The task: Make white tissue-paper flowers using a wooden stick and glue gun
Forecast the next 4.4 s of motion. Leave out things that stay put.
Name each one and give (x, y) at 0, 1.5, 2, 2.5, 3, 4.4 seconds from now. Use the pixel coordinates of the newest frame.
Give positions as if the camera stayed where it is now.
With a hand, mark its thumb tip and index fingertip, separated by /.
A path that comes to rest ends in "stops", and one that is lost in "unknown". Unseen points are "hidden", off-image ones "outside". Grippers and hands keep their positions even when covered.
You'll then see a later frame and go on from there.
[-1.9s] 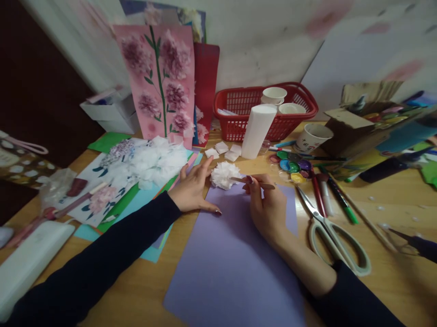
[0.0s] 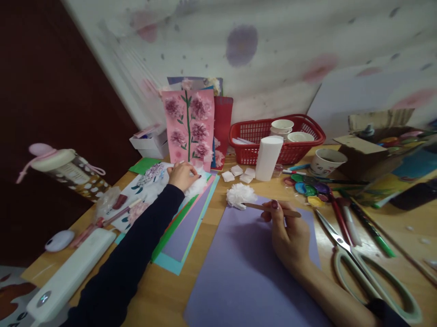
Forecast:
wooden craft stick: (271, 209) (264, 204) (278, 206) (266, 204) (251, 212) (285, 213)
left hand: (200, 175)/(196, 176) (233, 202)/(234, 197) (243, 195)/(241, 188) (244, 193)/(240, 186) (237, 216)/(229, 176) (236, 219)/(229, 176)
right hand: (274, 204)/(264, 209) (265, 199)/(258, 201) (284, 198)/(271, 204) (270, 201)/(261, 202) (248, 213)/(244, 211) (295, 202)/(284, 209)

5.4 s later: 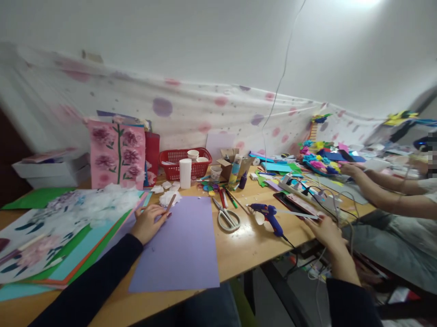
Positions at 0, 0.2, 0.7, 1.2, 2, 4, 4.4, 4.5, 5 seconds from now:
wooden craft stick: (168, 207) (171, 209) (171, 210) (171, 211) (170, 211) (170, 213) (178, 220) (178, 221) (174, 231)
black smartphone: (290, 204) (290, 204) (284, 206) (273, 206) stops
left hand: (168, 213)/(169, 216) (169, 213)/(169, 217) (169, 214)/(169, 218) (168, 215)/(168, 218) (168, 214)/(168, 217) (170, 216)/(171, 218) (171, 222)/(175, 223) (172, 223)/(175, 224) (165, 230)/(171, 230)
right hand: (304, 218)/(312, 217) (301, 218)/(305, 216) (298, 225)/(297, 224) (295, 230)/(297, 228) (276, 212)/(279, 210) (301, 205)/(312, 195) unknown

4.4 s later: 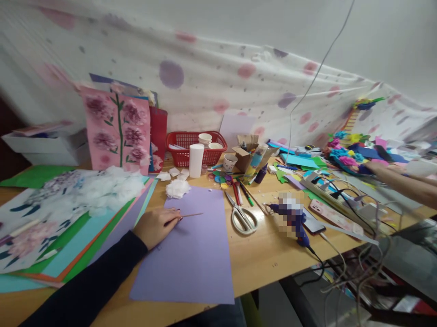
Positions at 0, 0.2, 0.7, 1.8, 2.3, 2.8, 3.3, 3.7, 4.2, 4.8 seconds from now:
wooden craft stick: (186, 215) (186, 216) (182, 229) (180, 223) (181, 212) (193, 213) (194, 210) (193, 209) (196, 220) (202, 222)
left hand: (178, 218)/(182, 218) (179, 219)/(183, 218) (171, 227)/(178, 227) (171, 227)/(176, 227) (169, 225)/(174, 230) (170, 224)/(174, 232) (166, 222)/(174, 220) (164, 221)/(173, 221) (165, 213)/(169, 219) (169, 208)/(175, 205)

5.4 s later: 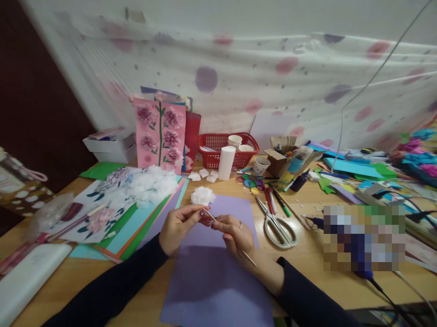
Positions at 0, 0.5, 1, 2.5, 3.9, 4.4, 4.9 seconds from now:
wooden craft stick: (231, 239) (230, 242) (233, 235) (236, 215) (218, 203) (221, 208) (214, 205)
left hand: (205, 211)/(210, 209) (204, 212)/(208, 212) (206, 214)/(207, 211) (205, 210)/(209, 215) (204, 215)/(201, 215) stops
right hand: (225, 236)/(211, 227) (223, 238)/(211, 229) (233, 226)/(218, 226) (240, 202)/(226, 211) unknown

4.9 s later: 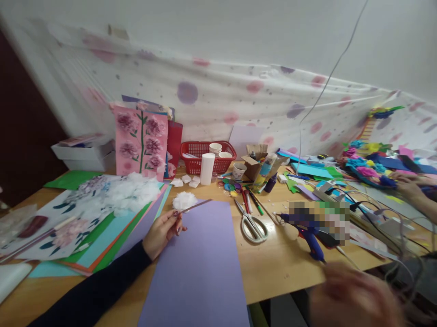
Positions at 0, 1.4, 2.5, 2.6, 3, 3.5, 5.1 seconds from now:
wooden craft stick: (193, 207) (207, 247) (203, 251) (202, 249) (213, 243) (236, 241) (257, 226)
left hand: (184, 214)/(182, 221) (186, 219)/(186, 226) (181, 217)/(187, 222) (181, 216)/(187, 220) (177, 196)/(183, 197) (222, 180)/(215, 191) (225, 220)/(224, 227)

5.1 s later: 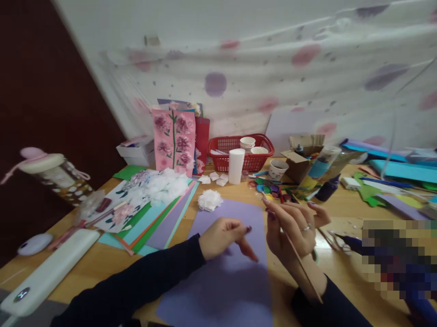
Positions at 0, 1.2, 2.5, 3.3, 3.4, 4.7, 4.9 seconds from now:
blue hot glue gun: (403, 271) (403, 271) hidden (244, 217) (246, 217) (251, 225) (250, 226)
left hand: (249, 231)/(247, 239) (199, 216)/(198, 219) (201, 235)/(209, 231) (200, 207)/(194, 205) (203, 213)/(194, 209) (199, 203)/(198, 198) (206, 212)/(198, 208)

